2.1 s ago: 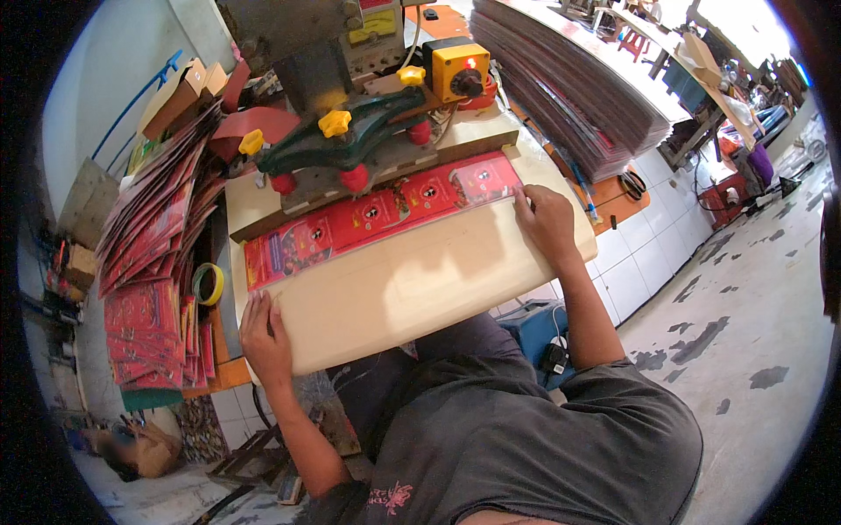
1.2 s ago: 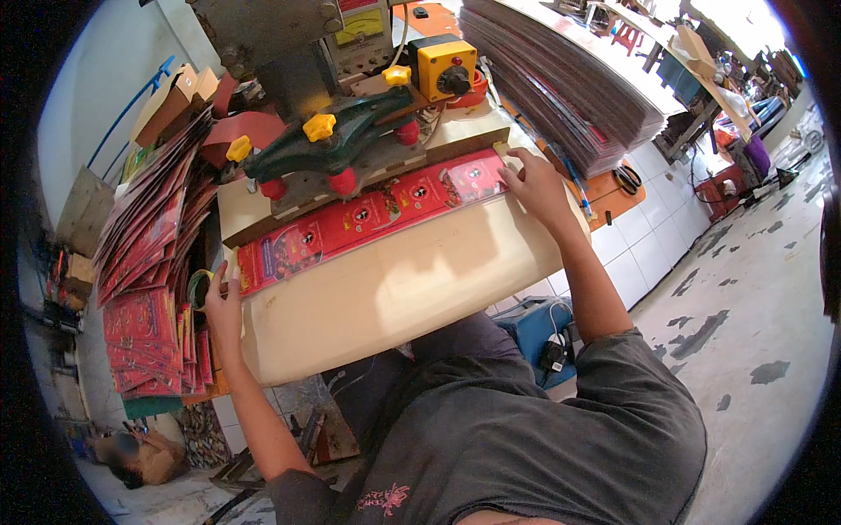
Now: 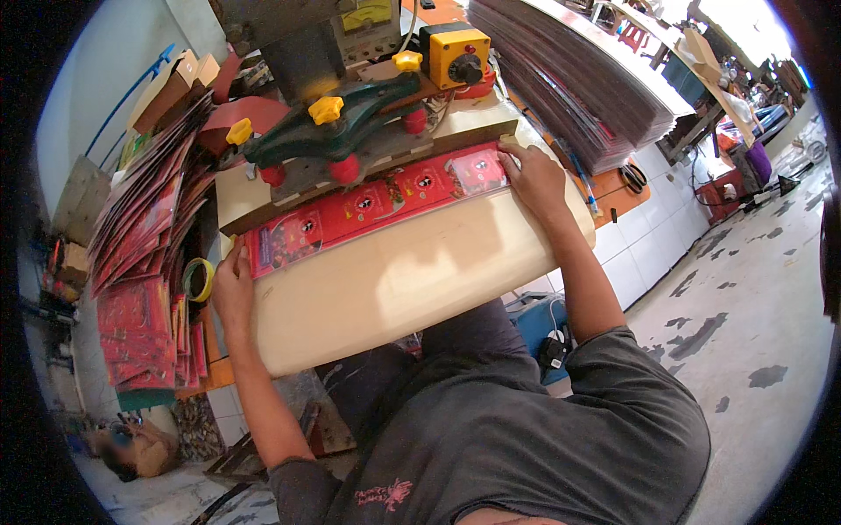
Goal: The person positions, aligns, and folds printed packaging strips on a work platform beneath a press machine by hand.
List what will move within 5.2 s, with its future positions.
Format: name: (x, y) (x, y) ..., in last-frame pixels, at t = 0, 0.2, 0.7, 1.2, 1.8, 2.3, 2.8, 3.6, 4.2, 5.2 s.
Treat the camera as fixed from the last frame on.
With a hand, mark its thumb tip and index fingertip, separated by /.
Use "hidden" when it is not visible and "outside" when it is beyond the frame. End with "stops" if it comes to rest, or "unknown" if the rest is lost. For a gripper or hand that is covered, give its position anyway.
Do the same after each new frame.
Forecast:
right hand: (500, 155)/(502, 148) (501, 156)/(502, 150) (502, 156)/(502, 150) (510, 149)/(515, 150) (511, 152)/(511, 147) (514, 152)/(514, 146) (515, 154)/(515, 146) (517, 153)/(515, 145) (519, 156)/(516, 148) (523, 149)/(520, 147)

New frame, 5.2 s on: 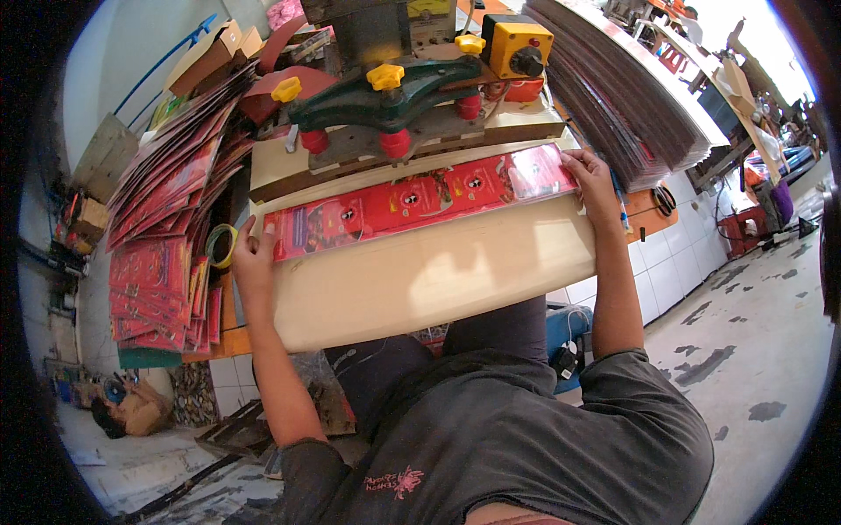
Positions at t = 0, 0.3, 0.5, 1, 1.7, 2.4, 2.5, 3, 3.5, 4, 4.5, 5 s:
red printed packaging strip: (422, 199) (418, 205) (417, 204) (419, 203) (417, 204) (395, 204) (406, 200) (406, 208) (408, 207) (397, 198) (404, 198) (405, 197)
thin clear plastic edge trim: hidden hidden hidden hidden hidden hidden hidden hidden hidden (239, 203) (232, 222) (231, 219)
left hand: (268, 227)/(260, 223) (247, 228)/(260, 231) (243, 225)/(259, 237) (230, 226)/(238, 230) (227, 232)/(228, 230) (236, 226)/(246, 235) (239, 226)/(250, 239) (247, 224)/(256, 240) (247, 223)/(256, 238) (241, 227)/(250, 242) (237, 231)/(246, 230) (236, 232)/(246, 239)
right hand: (563, 157)/(560, 155) (566, 155)/(563, 162) (568, 152)/(566, 166) (570, 150)/(565, 164) (574, 145)/(569, 156) (560, 144)/(560, 127) (491, 164)/(486, 143) (251, 209)/(246, 197) (248, 207)/(253, 197) (245, 197)/(246, 186) (232, 221)/(247, 209) (232, 207)/(239, 207)

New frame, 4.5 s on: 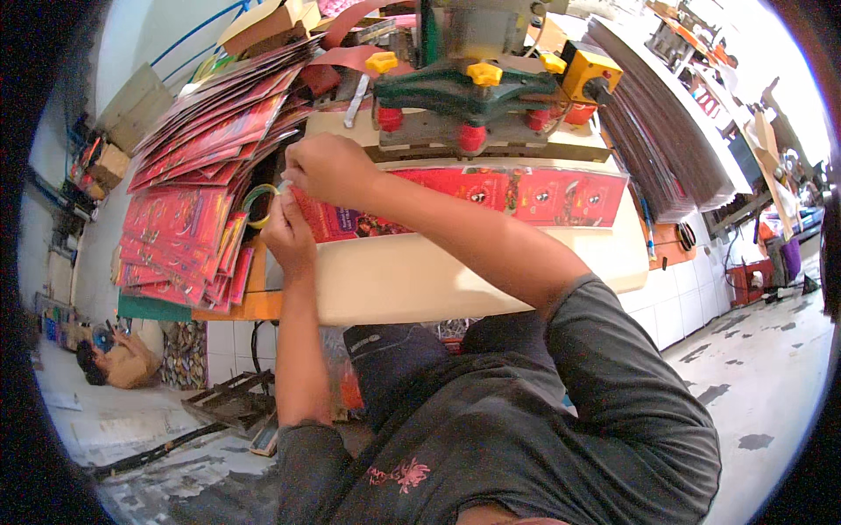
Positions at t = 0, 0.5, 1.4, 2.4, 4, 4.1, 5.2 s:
red printed packaging strip: (460, 192) (462, 191) (473, 205) (464, 225) (475, 220) (474, 221) (458, 219)
thin clear plastic edge trim: (284, 181) (286, 177) (384, 187) (537, 226) (658, 199) (660, 201) (602, 202)
right hand: (285, 180)/(301, 172) (291, 165)/(298, 167) (381, 173)/(391, 176) (559, 211)/(561, 203) (684, 191)/(679, 192) (686, 193)/(680, 194) (599, 197)/(602, 201)

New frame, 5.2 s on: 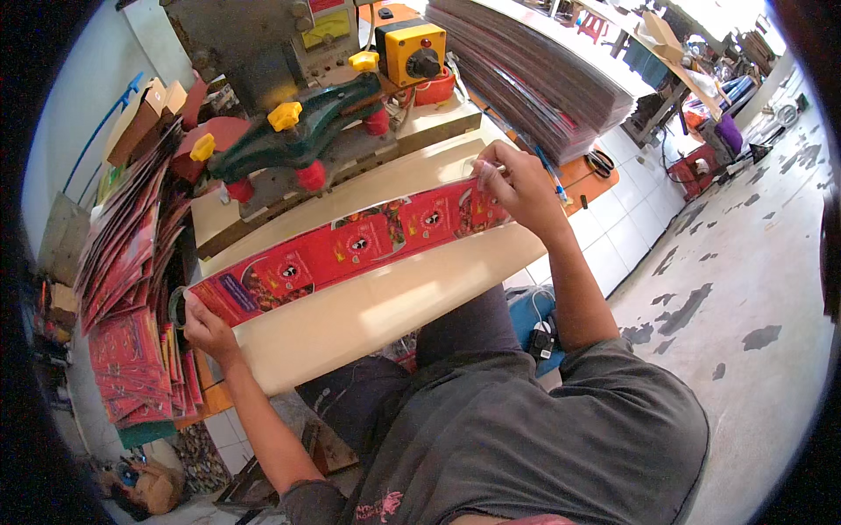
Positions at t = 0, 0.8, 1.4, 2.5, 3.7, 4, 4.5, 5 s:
red printed packaging strip: (357, 244) (363, 241) (363, 243) (370, 229) (378, 224) (376, 225) (369, 227) (366, 222)
thin clear plastic edge trim: (484, 172) (585, 154) hidden hidden hidden hidden hidden hidden
left hand: (190, 296)/(190, 288) (189, 292)/(186, 281) (196, 280)/(202, 291) (214, 280)/(213, 279) (206, 277)/(205, 280) (200, 280)/(200, 281) (216, 278)/(213, 271) (227, 276)/(213, 262)
right hand: (478, 169)/(484, 171) (600, 146)/(596, 144) (449, 268)/(436, 249) (529, 169)/(524, 169) (526, 174)/(524, 174) (526, 174)/(524, 175) (532, 173)/(527, 170) (533, 170)/(529, 170)

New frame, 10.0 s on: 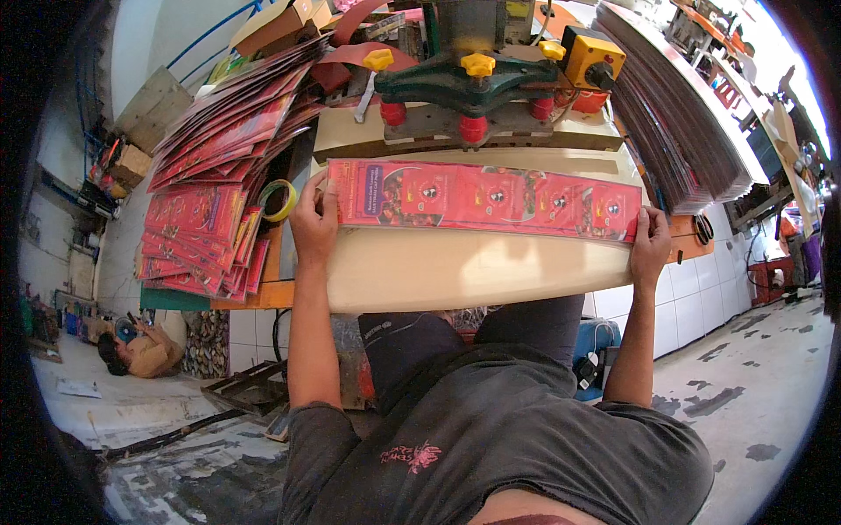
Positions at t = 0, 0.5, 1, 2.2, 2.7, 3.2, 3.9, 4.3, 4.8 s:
red printed packaging strip: (491, 198) (492, 199) (493, 199) (492, 198) (492, 199) (493, 199) (491, 199) (488, 197) (380, 234)
left hand: (332, 184)/(326, 172) (331, 184)/(325, 173) (332, 183)/(325, 173) (331, 184)/(325, 172) (330, 184)/(325, 173) (331, 184)/(325, 173) (329, 185)/(323, 174) (297, 178)/(294, 167) (249, 193)/(246, 169)
right hand: (644, 210)/(640, 211) (645, 210)/(640, 211) (645, 211)/(641, 212) (644, 211)/(640, 211) (644, 211)/(640, 211) (645, 211)/(640, 211) (644, 211)/(640, 211) (651, 218)/(643, 220) (540, 342)/(515, 306)

